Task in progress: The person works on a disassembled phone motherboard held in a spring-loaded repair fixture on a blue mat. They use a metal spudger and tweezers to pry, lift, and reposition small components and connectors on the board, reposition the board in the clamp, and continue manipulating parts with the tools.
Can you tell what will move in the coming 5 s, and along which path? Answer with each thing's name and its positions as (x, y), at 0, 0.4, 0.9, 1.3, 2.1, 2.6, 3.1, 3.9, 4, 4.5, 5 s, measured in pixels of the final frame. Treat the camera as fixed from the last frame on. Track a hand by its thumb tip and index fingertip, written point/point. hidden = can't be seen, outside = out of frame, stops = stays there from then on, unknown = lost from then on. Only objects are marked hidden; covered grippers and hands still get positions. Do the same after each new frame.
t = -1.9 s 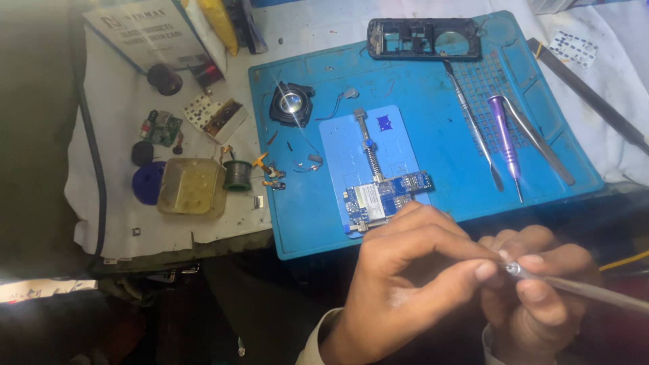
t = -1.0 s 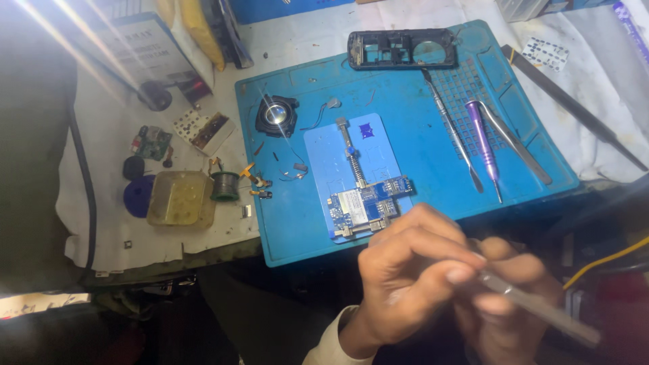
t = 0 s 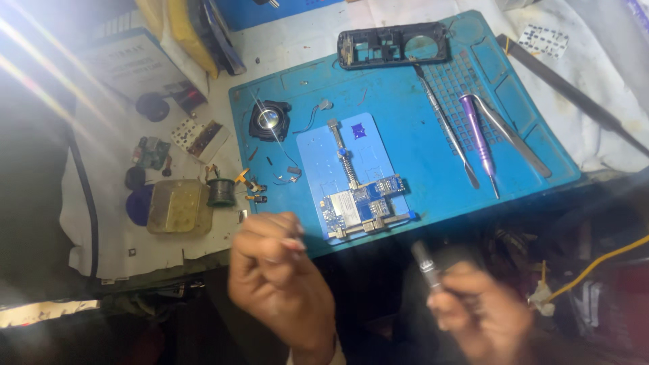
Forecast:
silver craft knife: (434, 286) (452, 259) (424, 281) (421, 298) (393, 158) stops
curved metal tweezers: (514, 139) (514, 139) (514, 139) (514, 139) (514, 139) (511, 134) (556, 155) (444, 209) (441, 209) (434, 206) (420, 185)
left hand: (294, 241)/(309, 251) (437, 244)/(437, 235) (409, 262)/(406, 261) (194, 288)/(211, 292) (374, 235)/(341, 186) (381, 233)/(342, 180) (395, 235)/(341, 171) (391, 237)/(361, 190) stops
right hand: (441, 299)/(439, 281) (460, 277)/(466, 252) (447, 290)/(441, 274) (434, 305)/(438, 279) (432, 174)/(435, 152) (515, 151)/(528, 144) (541, 188)/(557, 165) (451, 222)/(448, 197) (446, 221)/(442, 196) (439, 220)/(434, 193) (443, 194)/(421, 176)

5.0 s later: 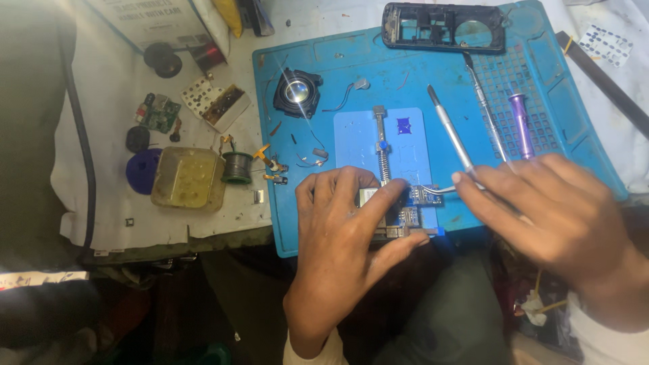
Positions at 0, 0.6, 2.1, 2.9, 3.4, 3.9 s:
curved metal tweezers: (461, 187) (439, 194) (441, 187) (436, 190) (465, 208) (468, 221)
right hand: (486, 199)/(466, 178) (473, 199)/(449, 178) (474, 192)/(451, 173) (495, 205)/(460, 178) (472, 217)/(471, 192) (468, 240)/(464, 206)

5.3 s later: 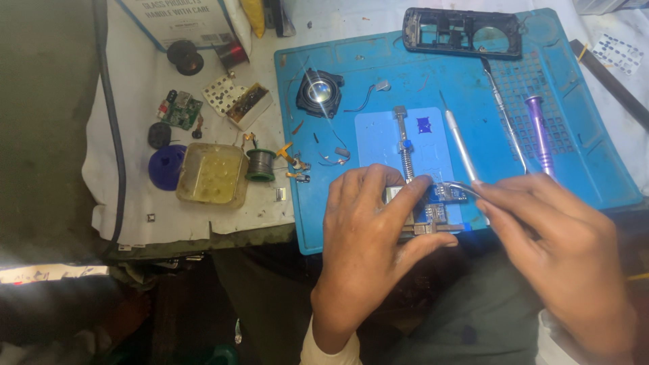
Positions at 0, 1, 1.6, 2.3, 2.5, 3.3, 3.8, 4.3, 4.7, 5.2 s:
curved metal tweezers: (477, 194) (471, 185) (497, 163) (475, 123) (516, 158) stops
small round component with wire: (382, 86) (382, 86) (382, 86) (382, 86) (382, 86) (382, 86) (382, 86) (382, 86) (380, 87) (360, 91)
small metal socket cover: hidden (451, 189) (443, 187) (443, 187) (432, 184) hidden hidden hidden hidden (339, 146)
left hand: (454, 243)/(423, 180) (452, 243)/(425, 181) (453, 243)/(425, 181) (431, 243)/(415, 185) (429, 243)/(413, 184) (440, 245)/(418, 184) (462, 241)/(441, 198) (313, 235)/(291, 199) (309, 228)/(289, 192) (290, 222)/(273, 187)
right hand: (487, 210)/(483, 183) (502, 200)/(483, 179) (498, 176)/(494, 159) (480, 159)/(474, 138) (458, 194)/(436, 176) (456, 170)/(457, 157) (369, 157)/(341, 139) (339, 170)/(329, 153) (377, 90)/(371, 73) (373, 103)/(362, 90)

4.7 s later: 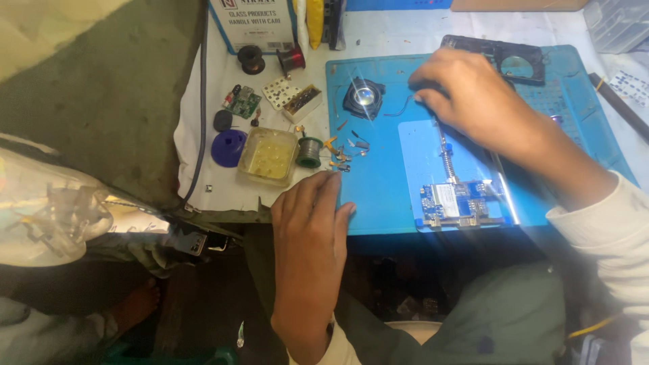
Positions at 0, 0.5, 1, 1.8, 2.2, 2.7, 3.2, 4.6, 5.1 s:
curved metal tweezers: (538, 163) (538, 163) (538, 163) (538, 163) (538, 163) (538, 163) (535, 162) (528, 211) (516, 215)
small round component with wire: (417, 97) (403, 96) (581, 195) (580, 191) hidden hidden hidden hidden hidden
left hand: (350, 207)/(336, 173) (335, 199)/(324, 167) (333, 189)/(327, 170) (362, 177)/(355, 171) (369, 178)/(363, 167) (464, 229)/(435, 169) (456, 223)/(445, 179) (456, 218)/(443, 175) (457, 219)/(445, 173)
right hand: (417, 98)/(412, 84) (417, 104)/(407, 94) (631, 208)/(620, 199) (605, 190)/(601, 185) (525, 205)/(542, 185) (507, 206)/(512, 179) (519, 194)/(527, 175) (538, 223)/(546, 198) (520, 227)/(526, 206)

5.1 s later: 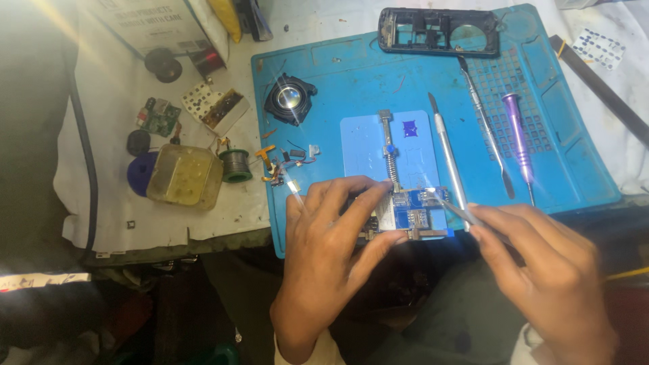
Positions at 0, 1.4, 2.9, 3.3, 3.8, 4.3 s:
curved metal tweezers: (469, 217) (449, 214) (461, 225) (459, 221) (449, 215) (447, 207)
right hand: (473, 230)/(476, 207) (462, 224)/(463, 212) (472, 232)/(476, 227) (477, 234)/(474, 218) (458, 226)/(463, 214) (459, 218)/(465, 215)

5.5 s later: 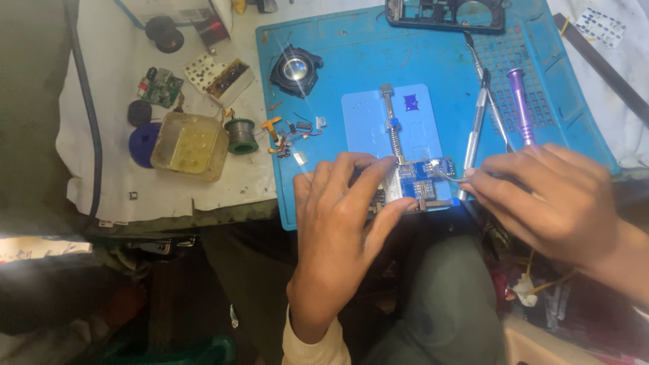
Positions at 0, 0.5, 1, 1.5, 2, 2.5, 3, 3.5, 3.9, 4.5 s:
left hand: (408, 202)/(390, 161) (406, 202)/(390, 160) (407, 203)/(392, 161) (406, 202)/(392, 161) (407, 202)/(390, 161) (408, 202)/(396, 162) (410, 202)/(390, 162) (413, 200)/(391, 161) (419, 199)/(391, 164) (424, 196)/(396, 165)
right hand: (476, 192)/(477, 177) (485, 197)/(478, 177) (494, 189)/(478, 172) (506, 191)/(485, 169) (485, 182)/(478, 174) (469, 178)/(468, 161) (489, 201)/(485, 176) (473, 197)/(468, 178) (471, 204)/(464, 179) (468, 186)/(462, 166)

